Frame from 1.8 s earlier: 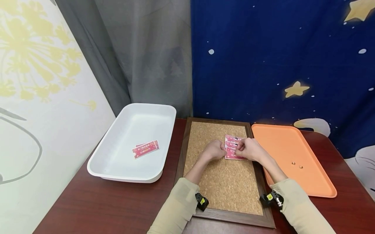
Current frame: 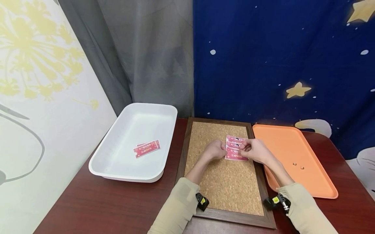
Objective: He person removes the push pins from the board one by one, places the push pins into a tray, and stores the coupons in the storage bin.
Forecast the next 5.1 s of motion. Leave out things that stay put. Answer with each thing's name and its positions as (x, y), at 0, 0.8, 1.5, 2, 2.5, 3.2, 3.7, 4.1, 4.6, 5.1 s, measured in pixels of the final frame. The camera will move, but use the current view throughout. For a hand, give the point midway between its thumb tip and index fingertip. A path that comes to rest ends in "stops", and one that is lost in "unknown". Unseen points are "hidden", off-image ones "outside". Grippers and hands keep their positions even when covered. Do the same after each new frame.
pink coupon: (236, 154) (229, 151) (208, 138) (184, 131) (162, 133) (146, 142) (145, 145) stops
metal push pin: (240, 150) (256, 149) (272, 152) (288, 153) (301, 160) (302, 164) stops
left hand: (221, 154) (215, 151) (193, 140) (169, 137) (148, 138) (131, 147) (128, 151) (126, 149) (133, 142) (158, 137)
right hand: (239, 152) (255, 151) (270, 154) (287, 154) (300, 161) (303, 165) (302, 165) (305, 164) (304, 157) (289, 148)

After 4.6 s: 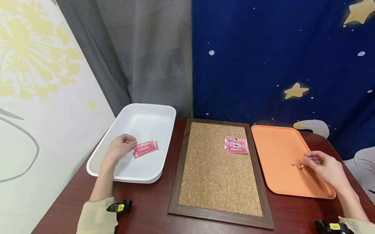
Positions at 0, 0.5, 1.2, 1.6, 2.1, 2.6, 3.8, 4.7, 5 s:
left hand: (132, 142) (156, 138) (193, 140) (206, 144) (213, 147) (221, 146) stops
right hand: (302, 158) (287, 149) (261, 145) (249, 146) (239, 146) (234, 147) stops

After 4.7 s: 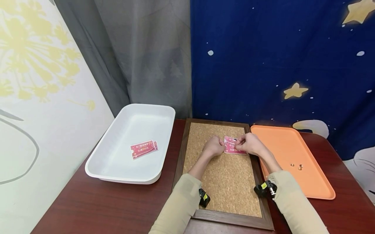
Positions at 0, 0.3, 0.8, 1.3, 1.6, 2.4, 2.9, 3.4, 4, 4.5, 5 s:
pink coupon: (235, 149) (235, 148) (234, 149) (230, 148) (221, 143) (179, 137) (154, 140) (146, 147) stops
metal push pin: (236, 146) (236, 145) (240, 145) (251, 147) (258, 148) (284, 154) (295, 160) stops
left hand: (220, 149) (220, 149) (220, 149) (216, 148) (207, 143) (163, 139) (139, 144) (130, 150) (128, 153) (130, 146) (151, 139)
right hand: (234, 147) (234, 147) (238, 146) (250, 148) (256, 149) (282, 156) (294, 160) (292, 161) (292, 162) (297, 158) (287, 151)

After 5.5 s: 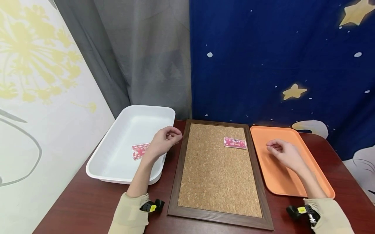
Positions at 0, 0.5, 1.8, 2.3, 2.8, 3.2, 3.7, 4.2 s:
left hand: (177, 136) (202, 142) (220, 142) stops
right hand: (265, 147) (250, 145) (234, 142) stops

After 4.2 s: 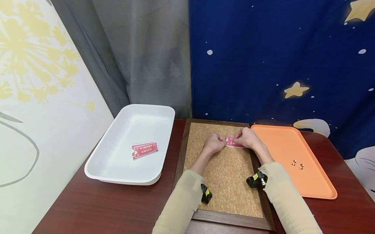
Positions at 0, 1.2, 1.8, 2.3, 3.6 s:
pink coupon: (235, 142) (235, 145) (227, 139) (206, 133) (147, 137)
metal push pin: (235, 138) (246, 141) (255, 143) (272, 147) (300, 160)
left hand: (223, 144) (218, 147) (212, 141) (190, 135) (132, 143)
right hand: (233, 140) (244, 143) (254, 144) (271, 147) (299, 160)

